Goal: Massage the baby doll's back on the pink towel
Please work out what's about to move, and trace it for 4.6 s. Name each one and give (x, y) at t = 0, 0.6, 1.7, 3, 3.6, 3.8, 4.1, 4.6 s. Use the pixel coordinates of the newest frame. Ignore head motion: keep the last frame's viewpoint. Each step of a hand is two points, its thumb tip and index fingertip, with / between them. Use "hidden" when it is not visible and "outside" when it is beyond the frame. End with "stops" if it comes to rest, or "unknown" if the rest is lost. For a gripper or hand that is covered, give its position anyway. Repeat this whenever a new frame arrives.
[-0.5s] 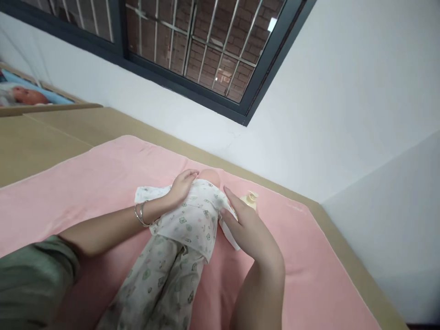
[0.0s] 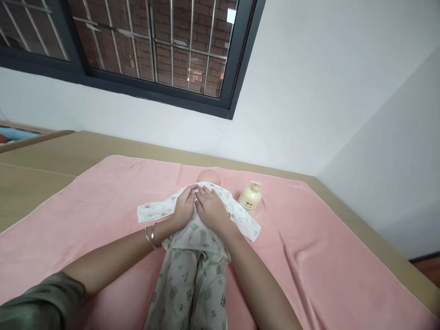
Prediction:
left hand: (194, 190)/(199, 187) (196, 190)/(201, 185) (203, 200)/(204, 190) (200, 195)/(201, 187) (202, 200)/(203, 190) stops
right hand: (198, 200)/(195, 191) (200, 197)/(203, 187) (211, 196)/(214, 188) (206, 201)/(208, 197) (209, 194)/(211, 189) stops

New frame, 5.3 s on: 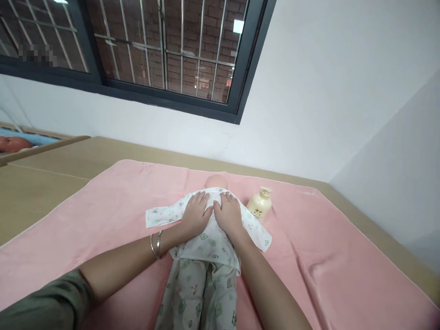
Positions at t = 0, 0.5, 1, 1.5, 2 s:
right hand: (216, 201)/(219, 194) (211, 214)/(213, 200) (216, 203)/(221, 194) (217, 201)/(220, 195) (213, 205)/(217, 197)

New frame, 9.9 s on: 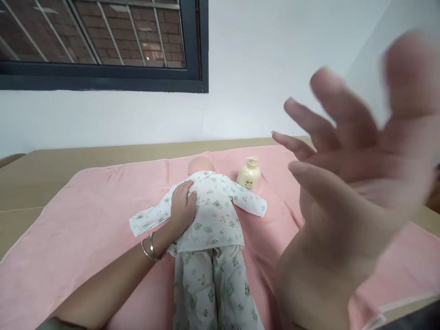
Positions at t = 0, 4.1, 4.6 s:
left hand: (195, 191)/(195, 182) (186, 186)/(191, 176) (191, 194)/(189, 181)

